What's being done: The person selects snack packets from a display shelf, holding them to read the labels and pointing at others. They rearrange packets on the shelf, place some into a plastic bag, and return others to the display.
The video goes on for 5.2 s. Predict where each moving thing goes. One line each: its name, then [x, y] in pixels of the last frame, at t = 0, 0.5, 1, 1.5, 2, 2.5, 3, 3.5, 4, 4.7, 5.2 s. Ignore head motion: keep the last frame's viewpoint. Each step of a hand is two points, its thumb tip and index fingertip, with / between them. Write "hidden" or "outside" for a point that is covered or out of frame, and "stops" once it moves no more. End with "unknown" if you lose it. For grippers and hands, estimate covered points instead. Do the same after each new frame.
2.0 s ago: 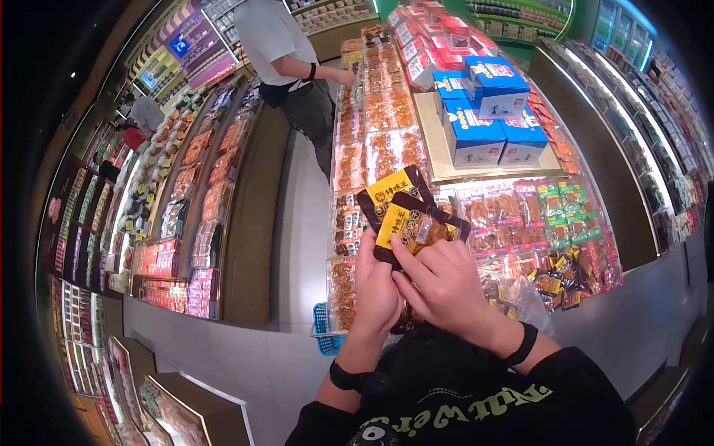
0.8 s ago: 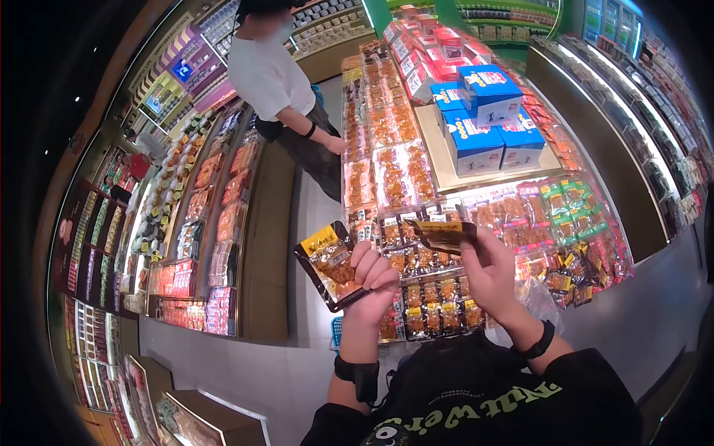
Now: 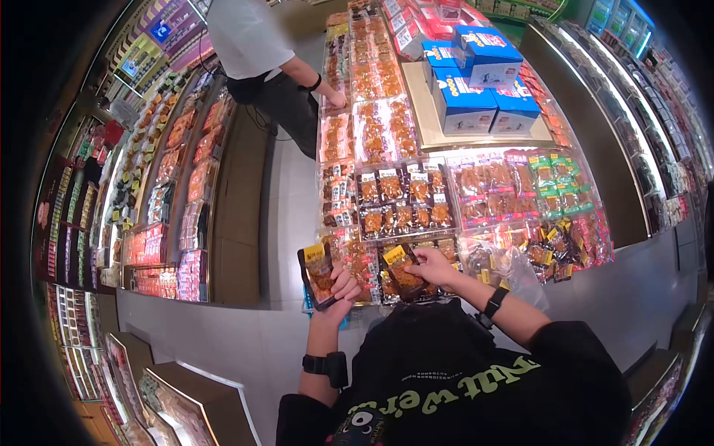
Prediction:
black and yellow snack packet: [402, 270] [393, 266] [386, 282] [388, 285] [388, 285] [388, 285] [388, 285] [388, 285] [388, 285] hidden hidden
black and yellow snack packet: [319, 274] [312, 376] [300, 377] [294, 380] [294, 375] [296, 369] [296, 367] [296, 366] [333, 327] [383, 261] [391, 270]
left hand: [326, 269]/[330, 279] [313, 371]/[320, 379] [297, 372]/[309, 380] [287, 375]/[302, 383] [289, 370]/[303, 377] [290, 365]/[303, 372] [294, 362]/[304, 370] [292, 362]/[303, 370] [316, 318]/[325, 325] [353, 237]/[397, 231] [366, 232]/[386, 224]
right hand: [406, 269]/[406, 267] [399, 264]/[396, 265] [394, 281]/[389, 263] [390, 266]/[382, 253] [385, 282]/[380, 261] [394, 305]/[388, 298] [389, 299]/[381, 288] [390, 299]/[383, 287] [385, 308]/[386, 301] [382, 292]/[379, 261] [387, 271]/[391, 234]

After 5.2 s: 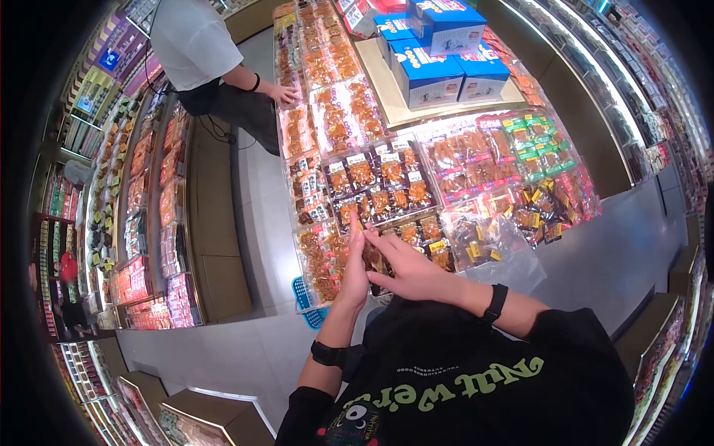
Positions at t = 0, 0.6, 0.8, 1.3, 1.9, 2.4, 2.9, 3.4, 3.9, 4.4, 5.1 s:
black and yellow snack packet: [376, 265] [382, 284] [388, 276] [378, 276] stops
left hand: [342, 232]/[362, 217] [362, 287]/[362, 292] [341, 314]/[347, 317] [319, 335]/[331, 336] [320, 334]/[331, 334] [324, 327]/[333, 326] [373, 286]/[370, 284] [373, 285]/[374, 282] [374, 285]/[370, 281] [365, 294]/[366, 290] [375, 289]/[369, 272]
right hand: [372, 269]/[370, 230] [383, 289]/[383, 284] [388, 275]/[389, 275] [384, 273]/[391, 271] [384, 290]/[376, 276] [383, 288]/[375, 277] [391, 292]/[382, 279] [388, 291]/[381, 280] [384, 288]/[380, 281] [384, 286]/[378, 280] [381, 289]/[374, 276]

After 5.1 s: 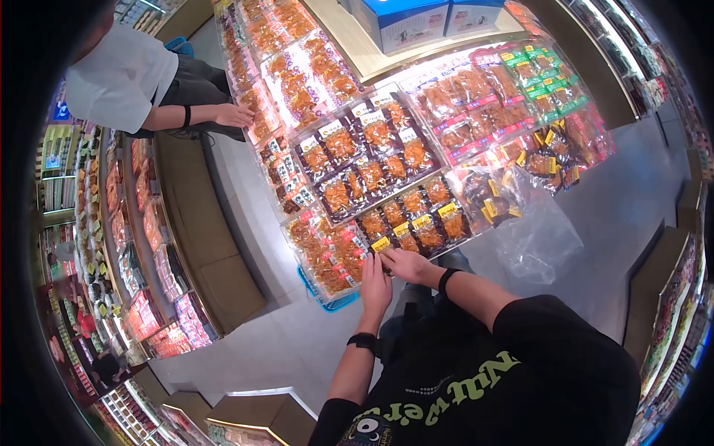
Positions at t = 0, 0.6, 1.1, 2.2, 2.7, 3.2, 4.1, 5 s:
clear plastic bag of snacks: [518, 216] [518, 216] [513, 204] [504, 192] [501, 187] [512, 193] [529, 191] [525, 202]
left hand: [386, 273]/[375, 255] [404, 265]/[391, 239] [359, 284]/[355, 276] [396, 307]/[387, 300] unknown
right hand: [392, 271]/[381, 259] [556, 293]/[548, 303] [506, 219]/[511, 198] [517, 180]/[519, 165] [486, 196]/[491, 173] [526, 199]/[529, 178] [534, 192]/[526, 181] [550, 197]/[541, 189]

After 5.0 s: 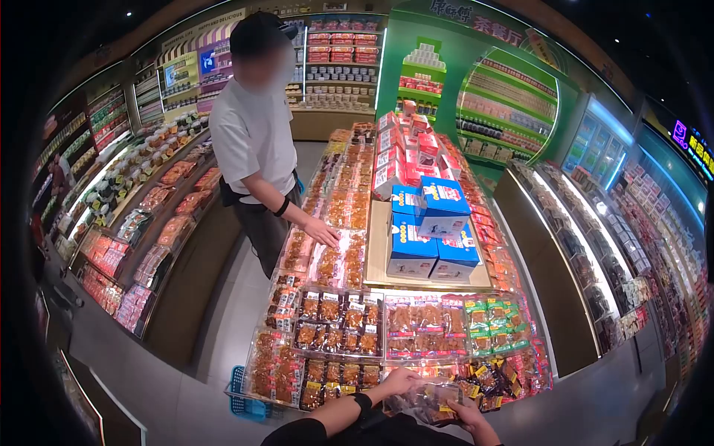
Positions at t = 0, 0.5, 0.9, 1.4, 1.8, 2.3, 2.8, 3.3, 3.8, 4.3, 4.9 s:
clear plastic bag of snacks: [430, 401] [413, 400] stops
black and yellow snack packet: [446, 404] [458, 363] [410, 312] [370, 304] [333, 339] [319, 340] [296, 379] [289, 345] [273, 361] [325, 393] [329, 397]
black and yellow snack packet: hidden [435, 391] [373, 354] [319, 343] [298, 350] [297, 347] [293, 368] [290, 384] [260, 395] [238, 402] [234, 404]
black and yellow snack packet: hidden hidden [368, 326] [316, 311] [308, 325] [312, 332] hidden hidden hidden [234, 385] [229, 386]
left hand: [416, 383]/[421, 378] [419, 373]/[427, 376] [359, 343]/[367, 340] [301, 331]/[308, 325] [298, 335]/[309, 336] [300, 344]/[295, 303] [299, 379]/[308, 371] [296, 396]/[303, 383] [284, 388]/[290, 378] [229, 395]/[229, 389] [223, 395]/[224, 389]
right hand: [449, 401]/[447, 395] [459, 371]/[456, 363] [412, 320]/[408, 307] [376, 321]/[374, 302] [336, 339]/[335, 335] [325, 335]/[328, 337] [275, 338]/[298, 311] [295, 335]/[298, 323] [277, 369]/[278, 358] [327, 392]/[326, 389] [330, 384]/[334, 372]

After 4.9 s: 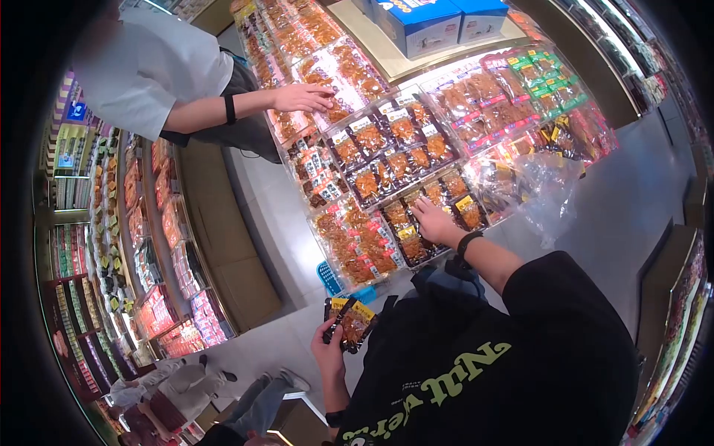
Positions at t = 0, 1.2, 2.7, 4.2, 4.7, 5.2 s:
black and yellow snack packet: [355, 326] [425, 191] [406, 212] [438, 232] stops
black and yellow snack packet: [336, 311] [398, 234] [385, 201] [376, 254] [368, 265] [367, 271]
left hand: [339, 327]/[334, 320] [413, 226]/[389, 199] [382, 210]/[401, 212] [379, 272]/[356, 251] [372, 280]/[348, 261] [368, 286]/[347, 267]
right hand: [423, 222]/[418, 206] [450, 196]/[445, 176] [427, 214]/[426, 207] [441, 236]/[444, 224] [442, 244]/[431, 224] [424, 231]/[432, 227]

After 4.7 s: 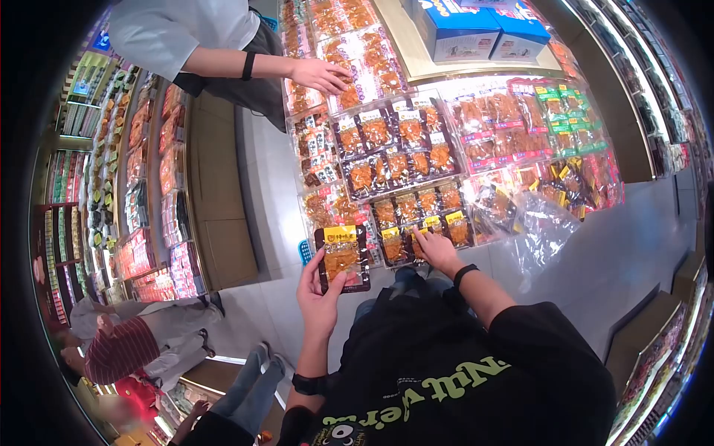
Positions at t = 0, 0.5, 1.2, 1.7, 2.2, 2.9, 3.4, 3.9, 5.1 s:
black and yellow snack packet: [341, 259] [339, 264] [403, 261] [399, 258] [400, 256] [403, 259] [392, 264] stops
left hand: [341, 274]/[323, 250] [337, 279]/[321, 255] [404, 259]/[393, 231] [398, 254]/[385, 225] [400, 245]/[391, 223] [402, 245]/[390, 223] [392, 249]/[380, 222] [396, 252]/[384, 223] [398, 251]/[390, 220]
right hand: [423, 252]/[417, 229] [408, 235]/[417, 233] [412, 239]/[422, 234] [409, 233]/[406, 200] [405, 229]/[409, 198] [401, 228]/[410, 199] [409, 239]/[405, 212] [410, 245]/[409, 218] [409, 258]/[408, 219]

